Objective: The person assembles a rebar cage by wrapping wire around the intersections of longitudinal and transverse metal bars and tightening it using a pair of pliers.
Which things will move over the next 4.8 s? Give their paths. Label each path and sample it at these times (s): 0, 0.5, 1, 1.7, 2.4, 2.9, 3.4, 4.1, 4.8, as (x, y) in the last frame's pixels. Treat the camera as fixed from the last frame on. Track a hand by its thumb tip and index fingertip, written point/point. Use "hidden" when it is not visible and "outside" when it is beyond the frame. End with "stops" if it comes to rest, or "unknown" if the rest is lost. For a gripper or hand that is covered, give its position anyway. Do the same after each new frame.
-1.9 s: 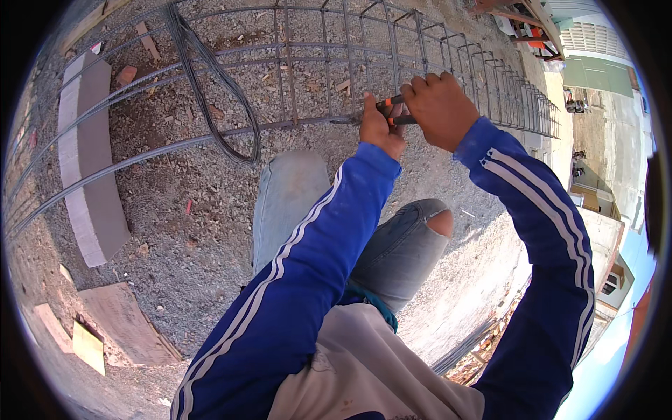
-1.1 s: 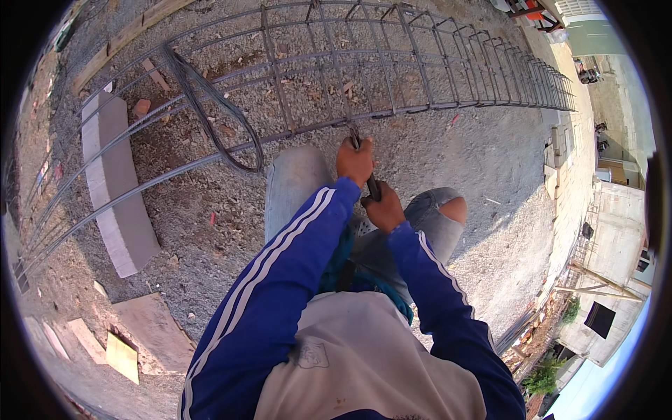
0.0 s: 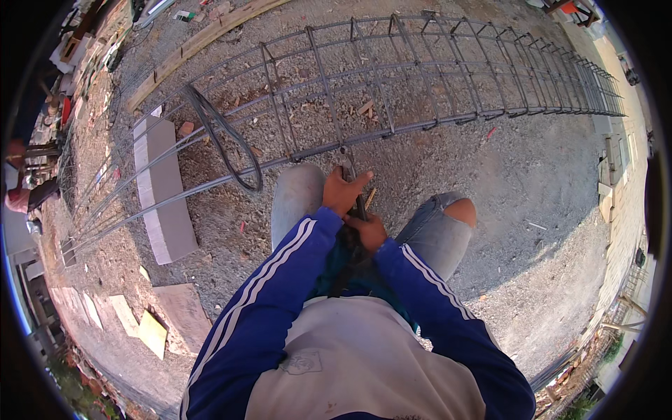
pliers with black and orange handles: (355, 191) (350, 191) (347, 195) (361, 195) (397, 153) (414, 100) (407, 96) stops
left hand: (362, 170)/(350, 174) (364, 181)/(361, 176) (360, 179)/(360, 179) (361, 181)/(335, 160) (349, 157)/(356, 177) (342, 165)/(349, 183) (382, 165)/(381, 184) (457, 152)/(452, 137) (401, 168)/(409, 174)
right hand: (347, 217)/(348, 219) (343, 218)/(341, 222) (338, 217)/(341, 221) (361, 214)/(362, 221) (390, 173)/(403, 158) (407, 123)/(420, 110) (417, 159)/(397, 153) (449, 197)/(443, 183) (411, 224)/(403, 216)

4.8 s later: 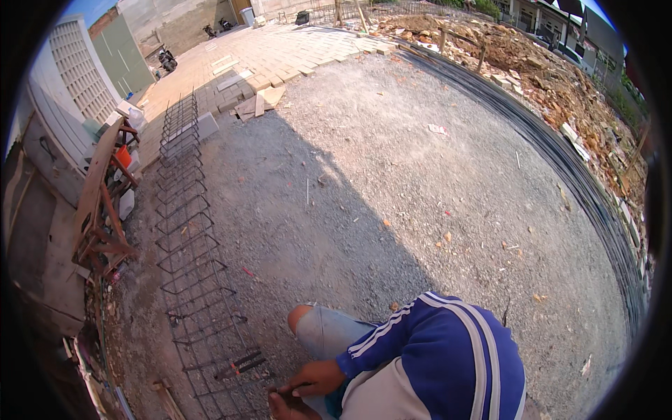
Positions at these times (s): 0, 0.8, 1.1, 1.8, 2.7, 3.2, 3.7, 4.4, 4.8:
thin piece of tie wire: hidden hidden (282, 393) (291, 413) (247, 402) (246, 393) (246, 407) (247, 413) (245, 408)
left hand: (273, 396)/(278, 385) (278, 387)/(279, 380) (270, 399)/(274, 391) (268, 416)/(273, 410) (258, 410)/(260, 400) (251, 385)/(255, 382) (247, 414)/(246, 408) outside/(242, 418) (233, 414)/(249, 408)
right hand: (297, 395)/(299, 393) (302, 389)/(298, 389) (300, 395)/(299, 392) (318, 406)/(315, 406) (221, 400)/(221, 401) (231, 395)/(234, 396) (243, 405)/(245, 403) (247, 409)/(247, 402) (247, 410)/(246, 405)

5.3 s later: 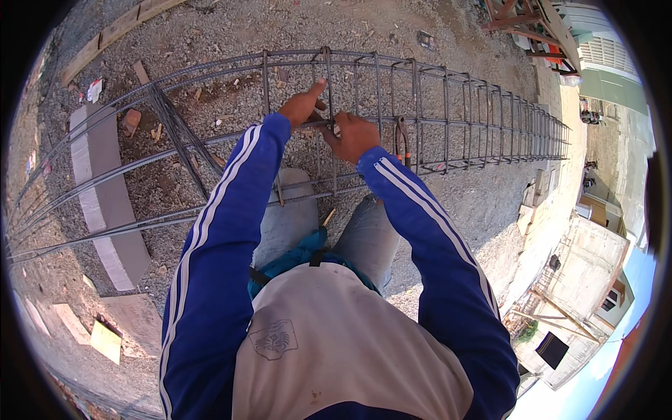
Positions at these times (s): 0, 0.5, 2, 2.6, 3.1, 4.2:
pliers with black and orange handles: (403, 147) (403, 147) (403, 147) (401, 150) (374, 122) (374, 138)
left hand: (323, 82)/(323, 107) (326, 87)/(327, 108) (326, 88)/(324, 99) (345, 128)/(339, 132) (349, 130)/(355, 135) (365, 112)/(372, 119)
right hand: (327, 133)/(340, 121) (347, 138)/(348, 134) (335, 137)/(339, 140) (397, 164)/(411, 150) (391, 136)/(375, 112) (401, 154)/(408, 145)

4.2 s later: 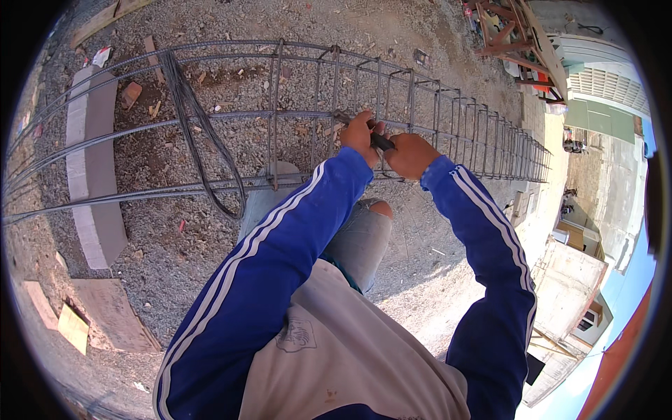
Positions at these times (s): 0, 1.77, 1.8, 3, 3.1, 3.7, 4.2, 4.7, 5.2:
pliers with black and orange handles: (370, 133) (374, 129) (374, 129) (379, 129) (379, 128) (365, 181) (345, 233) (406, 191) (379, 215)
left hand: (362, 109)/(368, 117) (369, 118)/(370, 131) (369, 118)/(370, 131) (362, 103)/(372, 114) (362, 102)/(371, 114) (351, 151)/(352, 159) (323, 197)/(321, 212) (305, 210)/(310, 221) (301, 210)/(308, 220)
right hand: (394, 150)/(400, 142) (394, 143)/(399, 129) (394, 143)/(399, 129) (405, 145)/(407, 134) (402, 146)/(405, 137) (361, 205)/(373, 200) (344, 241)/(347, 237) (395, 192)/(392, 187) (367, 215)/(363, 214)

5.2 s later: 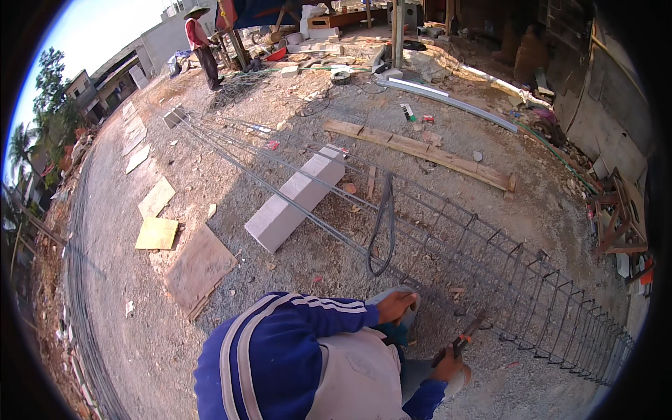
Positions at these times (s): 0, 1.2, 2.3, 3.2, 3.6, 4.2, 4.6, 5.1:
pliers with black and orange handles: (462, 338) (453, 328) (469, 332) (467, 336) (466, 342) (468, 340) (475, 340) (514, 314)
left hand: (414, 294)/(412, 310) (413, 295)/(410, 312) (415, 293)/(418, 308) (406, 291)/(412, 306) (425, 292)/(427, 307) (414, 289)/(418, 305) (427, 292)/(428, 307) (448, 285)/(446, 301)
right hand: (452, 344)/(449, 345) (449, 337)/(442, 343) (457, 340)/(451, 345) (455, 346)/(453, 350) (453, 353)/(451, 356) (454, 352)/(452, 356) (454, 352)/(453, 355) (497, 331)/(506, 336)

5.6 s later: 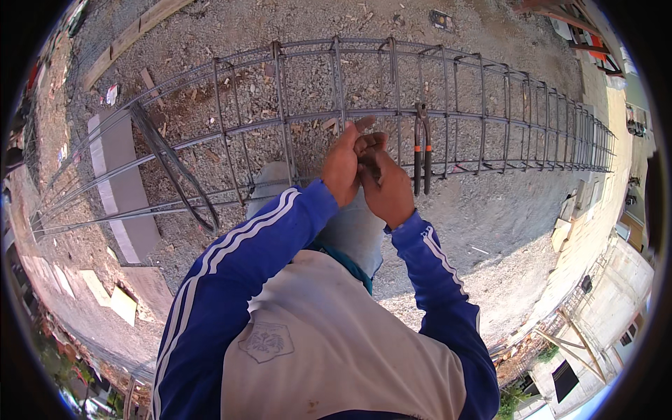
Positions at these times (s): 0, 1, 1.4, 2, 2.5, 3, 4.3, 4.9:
thin piece of tie wire: (364, 149) (363, 126) (349, 123) (335, 115) (344, 118) (343, 119) (357, 116) (345, 134)
left hand: (350, 122)/(372, 123) (362, 138)/(368, 141) (349, 140)/(361, 145) (327, 107)/(320, 103) (345, 101)/(333, 118) (352, 95)/(336, 129) (298, 173)/(301, 178) (347, 155)/(355, 167)
right hand: (362, 169)/(363, 159) (377, 113)/(368, 115) (350, 109)/(355, 109) (343, 122)/(351, 124) (344, 124)/(352, 120) (341, 133)/(354, 120) (362, 119)/(366, 132) (406, 143)/(433, 121)

